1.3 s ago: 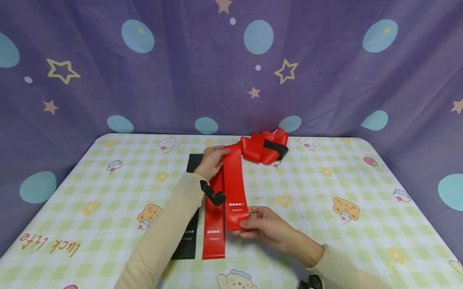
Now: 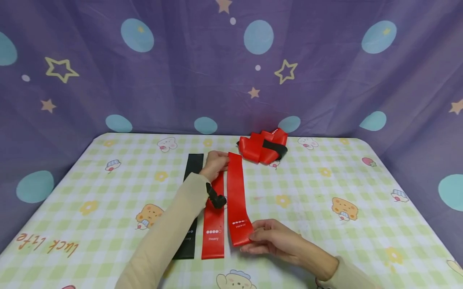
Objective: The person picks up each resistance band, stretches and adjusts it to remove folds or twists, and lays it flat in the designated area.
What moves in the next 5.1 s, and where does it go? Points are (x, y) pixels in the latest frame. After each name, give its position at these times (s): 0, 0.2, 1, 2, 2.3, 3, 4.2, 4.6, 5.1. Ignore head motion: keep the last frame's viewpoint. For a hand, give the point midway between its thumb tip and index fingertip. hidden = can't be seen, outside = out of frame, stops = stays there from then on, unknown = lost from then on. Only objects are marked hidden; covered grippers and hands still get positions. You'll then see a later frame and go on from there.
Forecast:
red resistance band: (251, 149) (251, 149) (251, 149) (251, 149) (251, 149) (252, 148) (259, 142) (263, 138) (266, 137)
left hand: (224, 157) (225, 156) (224, 156) (224, 153) (230, 152) (238, 152) (247, 137) (251, 130) (255, 126)
right hand: (242, 234) (242, 236) (245, 248) (253, 201) (254, 175) (254, 157) (260, 144) (256, 144) (255, 148)

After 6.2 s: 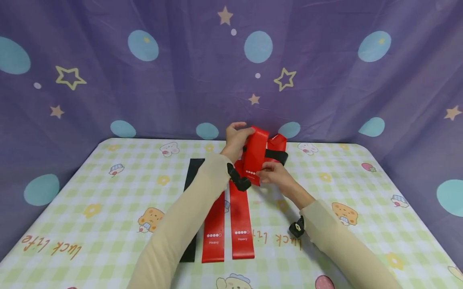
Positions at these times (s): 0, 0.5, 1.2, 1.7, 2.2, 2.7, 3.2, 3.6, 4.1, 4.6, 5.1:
red resistance band: (255, 153) (251, 165) (247, 177) (245, 180) (245, 178) (246, 180) (250, 186) (255, 196) (252, 200) (248, 199) (261, 200)
left hand: (245, 127) (239, 134) (235, 147) unknown
right hand: (254, 172) (250, 181) (245, 193) (246, 196) (247, 202) (250, 211) (256, 221) (261, 229) (261, 227) (260, 224) (270, 225)

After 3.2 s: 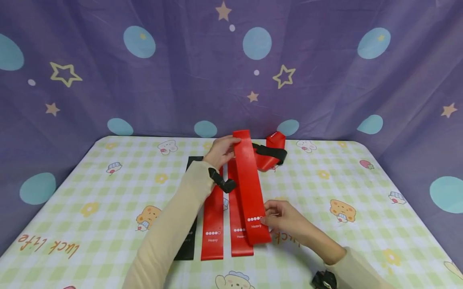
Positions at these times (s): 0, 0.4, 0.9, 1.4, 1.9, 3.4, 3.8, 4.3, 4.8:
red resistance band: (249, 185) (253, 194) (251, 198) (247, 197) (260, 198) (260, 203) stops
red resistance band: (266, 161) (266, 161) (266, 161) (266, 161) (266, 161) (266, 161) (266, 161) (266, 161) (280, 151)
left hand: (235, 138) (238, 144) (228, 154) (223, 156) (242, 154) (253, 156) (258, 153) stops
right hand: (255, 219) (260, 227) (260, 226) (259, 222) (269, 223) (270, 230) stops

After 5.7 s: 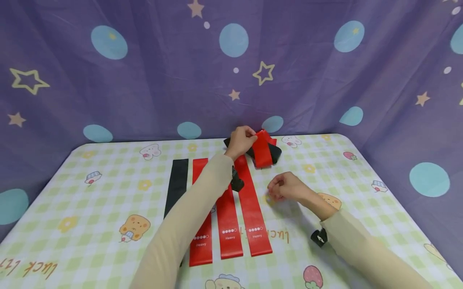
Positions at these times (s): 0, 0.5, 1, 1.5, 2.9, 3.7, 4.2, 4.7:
red resistance band: (262, 149) (264, 148) (264, 147) (265, 141) (257, 127) (245, 135) (241, 138) (238, 145)
left hand: (251, 137) (258, 133) (262, 134) (264, 129) (249, 94) (214, 92) (197, 98) (185, 119)
right hand: (266, 190) (269, 149) (261, 137) (261, 143) (254, 158) (263, 168) (269, 167) (276, 159)

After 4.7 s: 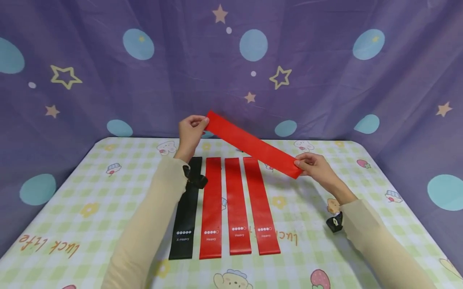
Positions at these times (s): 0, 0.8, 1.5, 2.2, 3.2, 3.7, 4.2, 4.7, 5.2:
red resistance band: (253, 145) (253, 153) (253, 154) (254, 151) (256, 158) (257, 174) (257, 181) (260, 192) (258, 196)
left hand: (203, 119) (197, 137) (195, 142) (195, 143) (200, 151) (206, 183) (215, 216) (241, 244) (253, 251)
right hand: (289, 162) (296, 152) (298, 148) (299, 151) (300, 160) (299, 158) (283, 146) (266, 145) (255, 147)

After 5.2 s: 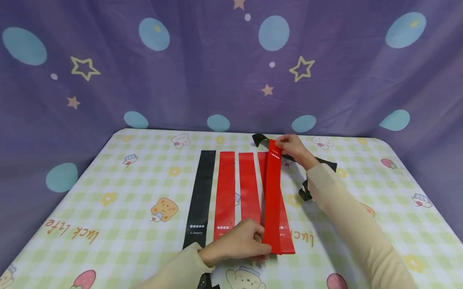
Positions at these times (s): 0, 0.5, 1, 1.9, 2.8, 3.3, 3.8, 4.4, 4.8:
red resistance band: (273, 194) (275, 190) (281, 186) (285, 186) (304, 197) (301, 201) (302, 200) (298, 201) (298, 201)
left hand: (267, 251) (262, 242) (247, 221) (227, 177) (261, 151) (268, 152) (275, 150) stops
right hand: (271, 143) (281, 144) (300, 148) (328, 176) (338, 229) (326, 243) (320, 250) (313, 255) (320, 245)

